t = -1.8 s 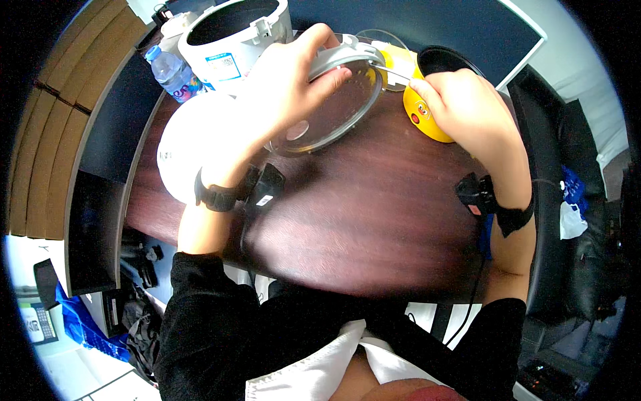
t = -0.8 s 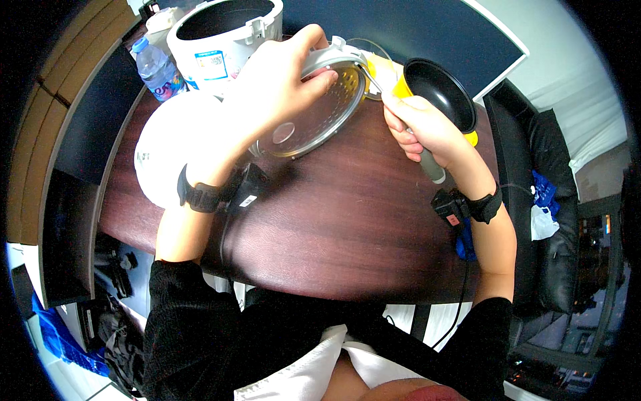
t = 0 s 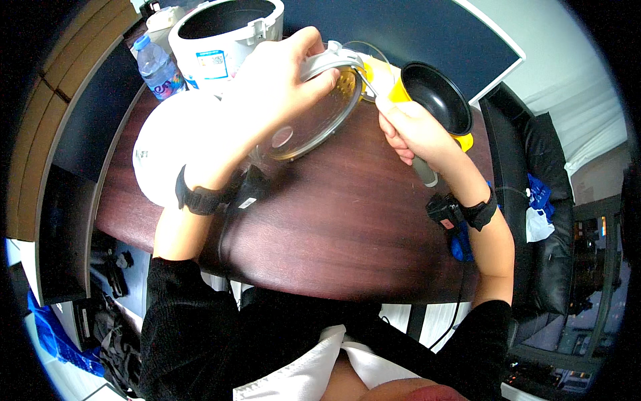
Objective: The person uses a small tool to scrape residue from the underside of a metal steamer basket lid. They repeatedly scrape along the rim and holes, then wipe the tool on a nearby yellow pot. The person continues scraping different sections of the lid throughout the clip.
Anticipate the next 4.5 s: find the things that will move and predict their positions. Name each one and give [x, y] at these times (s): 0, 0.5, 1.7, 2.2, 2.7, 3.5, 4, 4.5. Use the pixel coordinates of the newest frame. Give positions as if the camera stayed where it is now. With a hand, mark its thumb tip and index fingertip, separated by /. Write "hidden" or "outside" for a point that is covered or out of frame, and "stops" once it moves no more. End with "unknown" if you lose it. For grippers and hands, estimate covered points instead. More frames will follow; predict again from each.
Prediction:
round metal cooker lid with grey rim: [306, 104] [301, 105] [302, 107] [301, 107] [308, 110] [315, 111] [317, 113] [332, 105]
flat screwdriver with grey handle: [401, 131] [390, 139] [392, 144] [406, 122] [390, 135] [385, 147] [384, 155] [389, 148]
left hand: [331, 71]/[314, 55] [333, 75]/[311, 53] [332, 75]/[311, 49] [335, 76]/[313, 52] [343, 82]/[322, 58] [340, 81]/[316, 55] [344, 84]/[321, 57] [344, 76]/[326, 63]
right hand: [379, 99]/[394, 133] [368, 103]/[385, 137] [373, 99]/[392, 138] [376, 104]/[391, 118] [369, 97]/[390, 139] [370, 92]/[388, 136] [370, 95]/[396, 138] [382, 89]/[400, 141]

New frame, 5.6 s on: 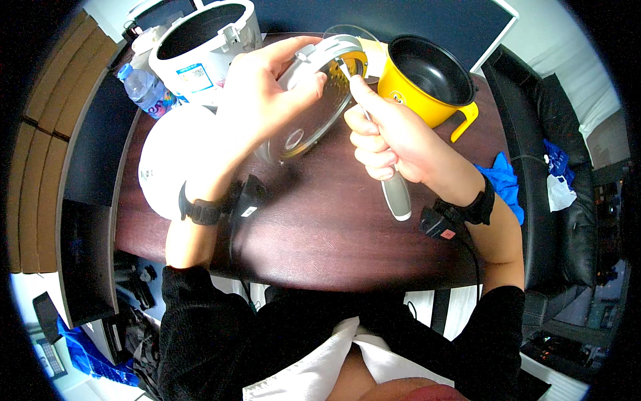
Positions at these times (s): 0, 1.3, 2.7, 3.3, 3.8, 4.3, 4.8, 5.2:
round metal cooker lid with grey rim: [311, 101] [324, 105] [326, 100] [330, 89] [320, 91] [312, 100] [322, 102] [322, 102]
flat screwdriver with grey handle: [376, 138] [400, 127] [394, 136] [381, 131] [378, 123] [414, 96] [386, 134] [385, 135]
right hand: [355, 79]/[379, 130] [372, 75]/[400, 126] [371, 79]/[400, 130] [368, 74]/[391, 126] [358, 75]/[377, 126] [365, 86]/[396, 92] [370, 78]/[390, 126] unknown

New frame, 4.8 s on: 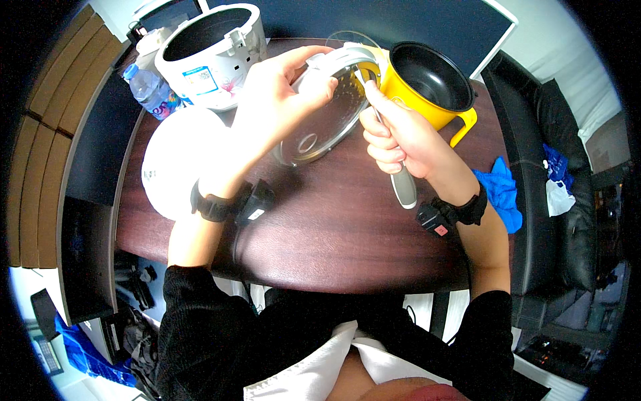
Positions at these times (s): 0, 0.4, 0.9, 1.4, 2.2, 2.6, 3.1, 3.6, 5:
flat screwdriver with grey handle: [387, 138] [386, 139] [385, 141] [419, 104] [384, 143] [386, 145] [386, 143] [407, 119] [384, 145]
left hand: [332, 84]/[329, 57] [333, 85]/[329, 57] [334, 87]/[331, 57] [335, 86]/[330, 58] [337, 88]/[330, 60] [344, 90]/[335, 59] [344, 93]/[334, 62] [343, 90]/[331, 57] [338, 87]/[332, 59]

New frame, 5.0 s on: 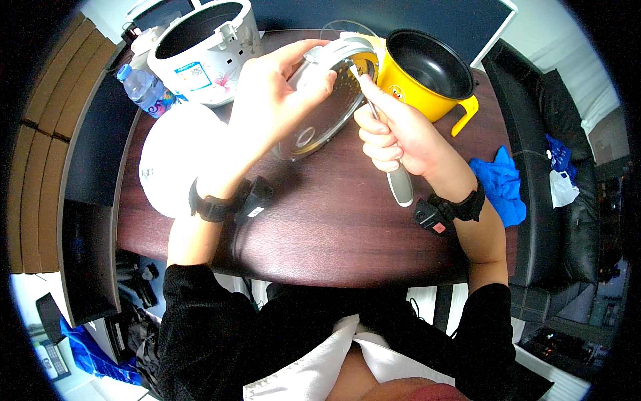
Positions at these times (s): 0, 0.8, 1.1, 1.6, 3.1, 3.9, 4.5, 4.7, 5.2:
flat screwdriver with grey handle: [382, 134] [418, 98] [389, 136] [395, 123] [387, 132] [380, 139] [398, 113] [412, 99] [384, 140]
right hand: [366, 78]/[390, 128] [370, 79]/[403, 102] [375, 83]/[399, 133] [362, 83]/[380, 126] [371, 76]/[397, 128] [366, 83]/[391, 136] [360, 87]/[380, 116] [370, 82]/[398, 101] [370, 85]/[397, 135]

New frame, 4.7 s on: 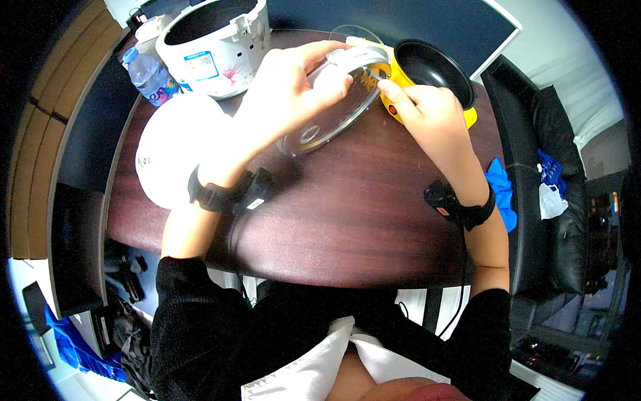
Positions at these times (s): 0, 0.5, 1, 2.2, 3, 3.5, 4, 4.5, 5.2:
flat screwdriver with grey handle: [419, 107] [390, 144] hidden [392, 140] [429, 125] [395, 139] [414, 121] [409, 132] [401, 136]
left hand: [349, 81]/[341, 47] [353, 87]/[347, 59] [356, 86]/[348, 54] [351, 82]/[347, 52] [357, 84]/[352, 55] [352, 81]/[346, 51] [355, 86]/[350, 56] [347, 78]/[342, 49] [348, 83]/[343, 55]
right hand: [382, 88]/[405, 109] [382, 90]/[403, 141] unknown

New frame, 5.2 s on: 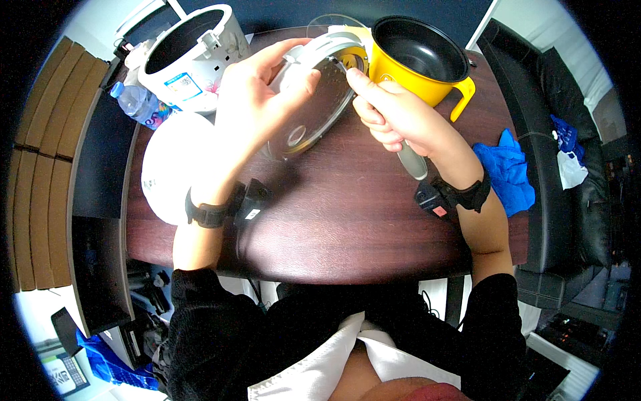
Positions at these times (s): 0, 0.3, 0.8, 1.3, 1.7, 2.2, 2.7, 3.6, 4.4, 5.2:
flat screwdriver with grey handle: [385, 120] [403, 103] [387, 117] [381, 123] [384, 124] [411, 105] [379, 125] [409, 107] [395, 109] [390, 120]
right hand: [351, 70]/[389, 116] [351, 82]/[384, 95] [358, 63]/[390, 114] [352, 71]/[383, 117] [349, 75]/[380, 123] [382, 48]/[410, 107] [351, 69]/[383, 117] [377, 56]/[409, 110] [351, 79]/[383, 111] [361, 66]/[396, 113]

